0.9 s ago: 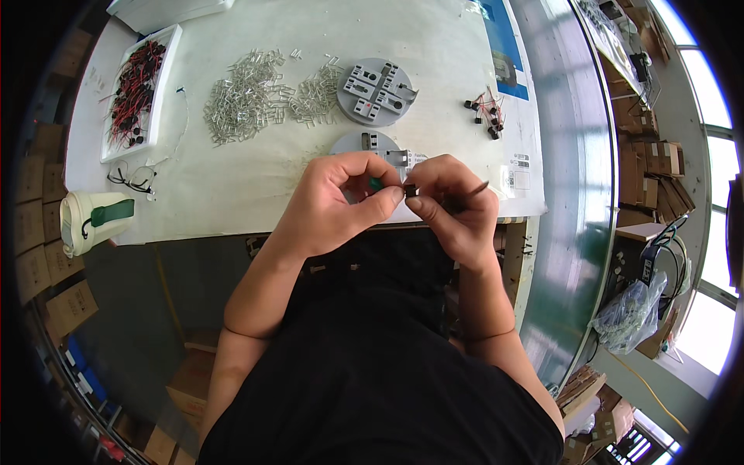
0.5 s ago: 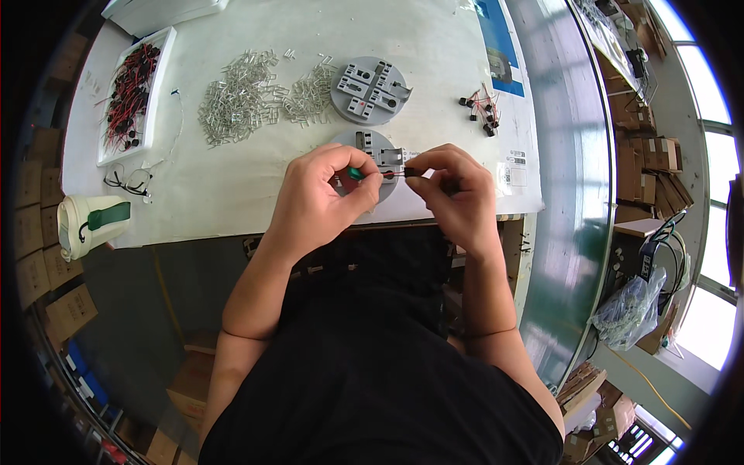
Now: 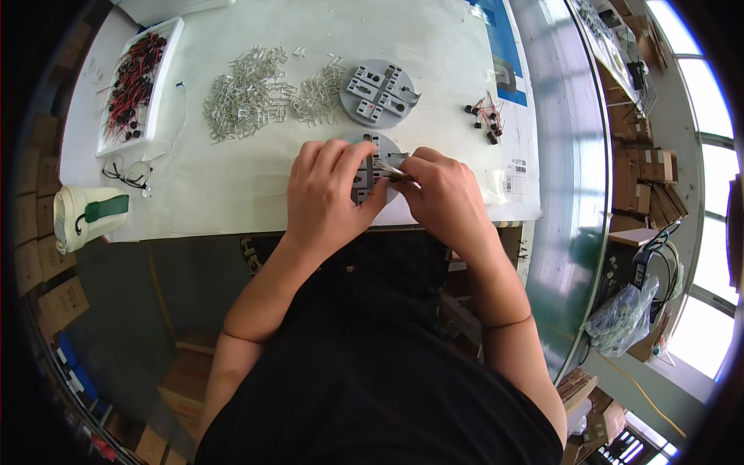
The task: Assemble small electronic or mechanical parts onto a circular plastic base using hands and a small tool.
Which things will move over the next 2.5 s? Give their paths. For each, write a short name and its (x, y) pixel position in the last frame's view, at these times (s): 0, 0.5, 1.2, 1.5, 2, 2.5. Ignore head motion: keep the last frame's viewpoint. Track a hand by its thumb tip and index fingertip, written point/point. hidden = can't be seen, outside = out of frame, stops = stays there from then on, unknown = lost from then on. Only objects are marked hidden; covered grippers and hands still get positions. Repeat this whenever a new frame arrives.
metal tweezers: (393, 170) (415, 172) (445, 173) (459, 138) (445, 179) hidden
gray circular plastic base: (371, 169) (363, 164) (361, 161) (363, 172) (356, 176) (365, 171)
left hand: (375, 178)/(373, 151) (381, 176)/(369, 131) (382, 174)/(372, 129) (382, 178)/(372, 130) (373, 205)/(358, 125) (313, 192)/(310, 134)
right hand: (402, 183)/(405, 179) (411, 176)/(417, 182) (429, 151)/(398, 182) (457, 115)/(420, 157) (439, 154)/(407, 185) (352, 212)/(381, 158)

